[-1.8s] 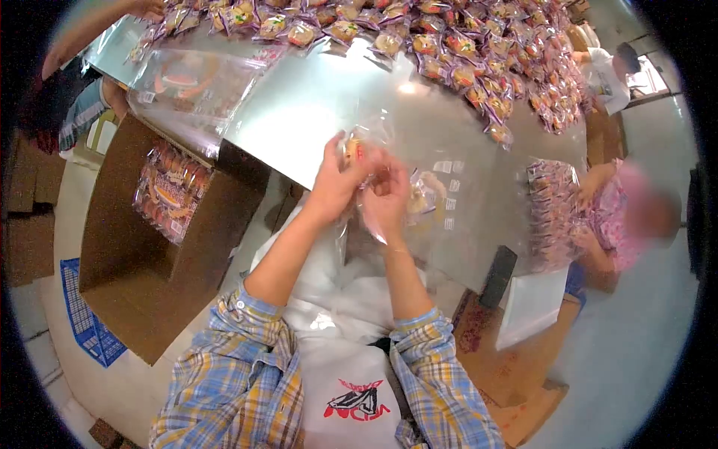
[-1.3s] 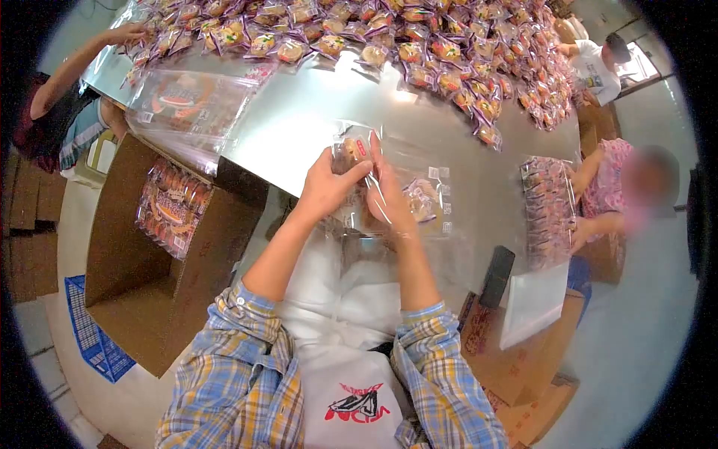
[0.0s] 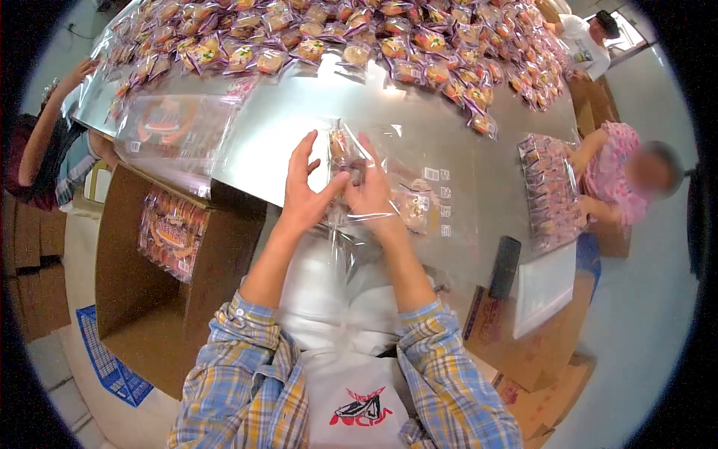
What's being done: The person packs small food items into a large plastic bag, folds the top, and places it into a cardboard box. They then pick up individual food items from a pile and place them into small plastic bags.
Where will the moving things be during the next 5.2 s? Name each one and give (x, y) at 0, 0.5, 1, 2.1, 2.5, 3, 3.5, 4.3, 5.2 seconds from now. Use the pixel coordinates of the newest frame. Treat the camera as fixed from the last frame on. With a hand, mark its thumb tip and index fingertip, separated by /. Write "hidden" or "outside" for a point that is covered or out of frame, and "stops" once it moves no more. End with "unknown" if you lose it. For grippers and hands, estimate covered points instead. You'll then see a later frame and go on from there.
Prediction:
large clear printed plastic bag: (390, 202) (389, 201) (386, 194) (401, 187) (403, 192) stops
pastry in purple-edged wrapper: (414, 207) (413, 207) (367, 149) (365, 138) stops
left hand: (343, 175)/(314, 133) (343, 182)/(336, 148) (338, 177)/(330, 145) (318, 150)/(312, 133) (307, 131)/(305, 124) (310, 140)/(315, 122) (313, 132)/(309, 121) (316, 133)/(310, 122) (314, 134)/(310, 132)
right hand: (343, 174)/(350, 148) (396, 219)/(427, 189) (357, 177)/(377, 142) (375, 204)/(394, 166) (503, 257)/(504, 252) (460, 211)/(460, 198) (501, 362)/(352, 371) (469, 292)/(432, 332) (448, 101)/(466, 82)

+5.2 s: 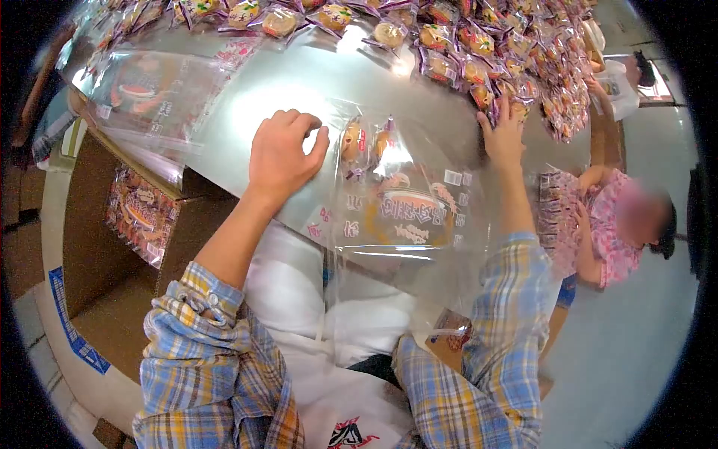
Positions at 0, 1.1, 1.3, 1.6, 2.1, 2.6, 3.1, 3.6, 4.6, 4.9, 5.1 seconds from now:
bunch of wrapped pastries: (503, 110) (505, 168) (514, 160) (496, 152) (502, 140) (467, 138) (529, 170) (484, 145) (530, 147) (532, 149) (534, 169)
right hand: (480, 113)/(505, 98) (505, 180)/(523, 166) (510, 159)/(529, 151) (483, 157)/(508, 142) (486, 155)/(509, 123) (462, 158)/(473, 112) (508, 175)/(537, 155) (469, 161)/(500, 137) (510, 150)/(547, 140) (512, 153)/(548, 144) (518, 168)/(552, 163)

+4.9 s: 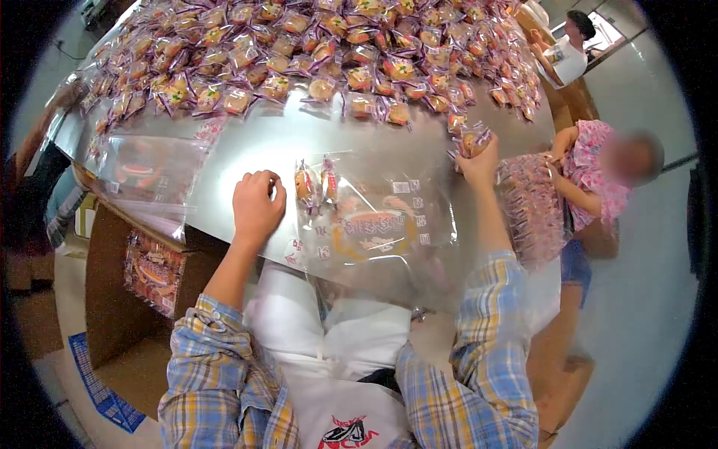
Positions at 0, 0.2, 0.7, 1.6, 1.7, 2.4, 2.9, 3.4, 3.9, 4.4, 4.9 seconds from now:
bunch of wrapped pastries: (472, 143) (480, 160) (493, 255) (373, 327) (369, 331) (350, 329) (353, 335) (359, 334) (374, 343) (401, 361) (415, 383)
left hand: (277, 183)/(274, 182) (275, 181)/(273, 179) (420, 270)/(444, 279) (388, 362)/(348, 288) (389, 365)/(356, 304) (366, 352)/(321, 315) (367, 355)/(321, 315) (363, 348)/(332, 312) (369, 359)/(353, 314) (392, 387)/(383, 344) (406, 406)/(410, 369)
right hand: (455, 153)/(487, 132) (464, 164)/(497, 147) (466, 271)/(518, 231) (393, 346)/(417, 301) (389, 356)/(410, 307) (395, 334)/(431, 302) (385, 348)/(415, 322) (364, 360)/(409, 332) (384, 358)/(426, 347) (394, 377)/(437, 353) (407, 402)/(433, 379)

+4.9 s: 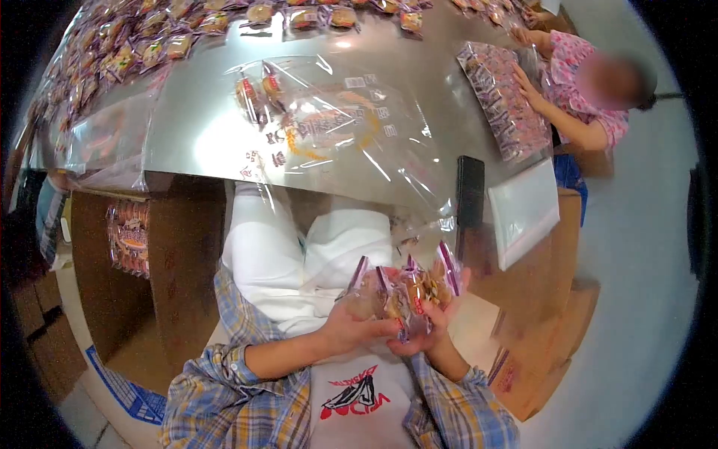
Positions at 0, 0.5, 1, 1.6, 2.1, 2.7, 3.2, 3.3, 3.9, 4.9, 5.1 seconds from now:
large clear printed plastic bag: (331, 132) (331, 132) (331, 132) (331, 132) (331, 132) (331, 127) (335, 127) (334, 122) (334, 127) (307, 126) (306, 126)
bunch of wrapped pastries: (404, 294) (388, 279) (403, 293) (396, 287) (411, 255) (352, 239) (339, 157) (340, 145) (335, 98) (298, 83) (299, 90)
left hand: (395, 323)/(395, 276) (380, 300)/(375, 260) (393, 314)/(391, 276) (393, 335)/(396, 279) (384, 300)/(395, 271) (287, 192)/(300, 179) (272, 185)/(269, 147) (275, 194)/(255, 138) (247, 208)/(273, 160) (322, 201)/(288, 162) (300, 175)/(264, 144)
right hand: (401, 321)/(426, 287) (385, 321)/(414, 287) (389, 316)/(440, 288) (378, 303)/(448, 285) (385, 285)/(406, 251) (359, 266)/(347, 235) (325, 169)/(338, 146) (321, 154)/(337, 133) (318, 100)/(344, 86) (272, 112)/(305, 77) (281, 116)/(307, 79)

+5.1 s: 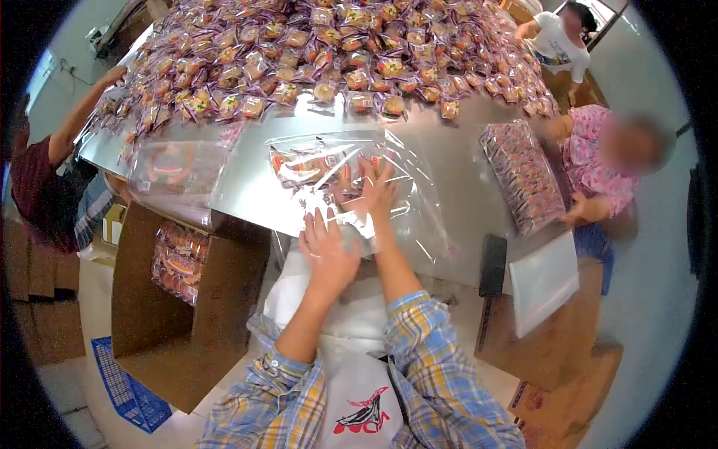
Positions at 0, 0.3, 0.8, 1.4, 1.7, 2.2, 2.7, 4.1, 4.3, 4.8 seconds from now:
large clear printed plastic bag: (357, 200) (351, 201) (340, 202) stops
pastry in purple-edged wrapper: (282, 166) (282, 166) (282, 166) (281, 158) (275, 164) (271, 169) (272, 160) (272, 160) (271, 154) (267, 160)
pastry in purple-edged wrapper: (305, 166) (305, 166) (300, 154) (298, 152) (296, 158) (293, 166) (296, 157) stops
bunch of wrapped pastries: (357, 171) (360, 167) (352, 159) (345, 158) stops
left hand: (351, 242)/(325, 213) (336, 238)/(314, 204) (316, 169)/(300, 173) (312, 173)/(300, 154) (305, 179)/(297, 176) (309, 179)/(278, 186) (301, 168)/(286, 176) (317, 173)/(293, 176) (321, 168)/(280, 171) (316, 175)/(292, 162)
right hand: (340, 191)/(363, 162) (337, 174)/(362, 158) (335, 178)/(352, 159) (337, 181)/(354, 160) (336, 183)/(354, 159) (334, 183)/(352, 161) (336, 181)/(347, 162) (334, 181)/(346, 161) stops

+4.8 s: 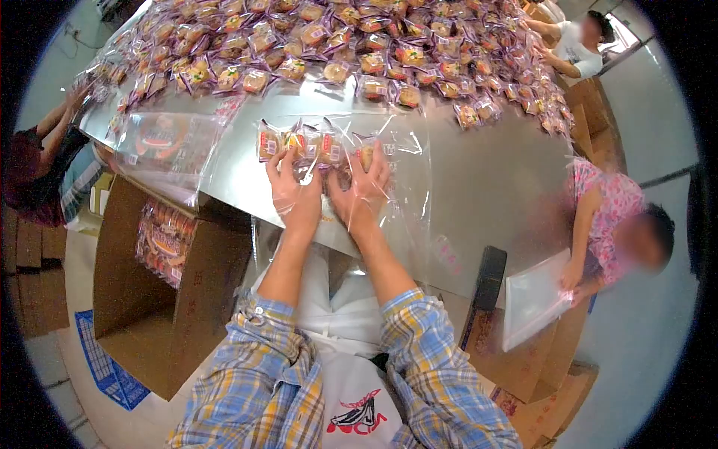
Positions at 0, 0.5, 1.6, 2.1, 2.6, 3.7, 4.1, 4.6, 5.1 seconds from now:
large clear printed plastic bag: (339, 193) (339, 194) (336, 196) (336, 197) (336, 198) (335, 209) (333, 203) (337, 208) (338, 209)
bunch of wrapped pastries: (348, 150) (343, 151) (345, 155) (343, 153) (332, 145) (341, 157) (345, 157) (349, 155) (352, 156)
left hand: (316, 166)/(292, 149) (316, 159)/(309, 161) (322, 169)/(326, 138) (339, 178)/(347, 148) (329, 186)/(329, 169) (306, 177)/(286, 167) (291, 155)/(282, 156) (338, 180)/(332, 177) (364, 190)/(372, 157)
right hand: (331, 174)/(346, 154) (334, 172)/(344, 153) (348, 169)/(363, 151) (350, 167)/(375, 145) (351, 170)/(371, 145) (356, 185)/(387, 159) (364, 186)/(391, 166) (365, 187)/(386, 168) (367, 193)/(383, 173)

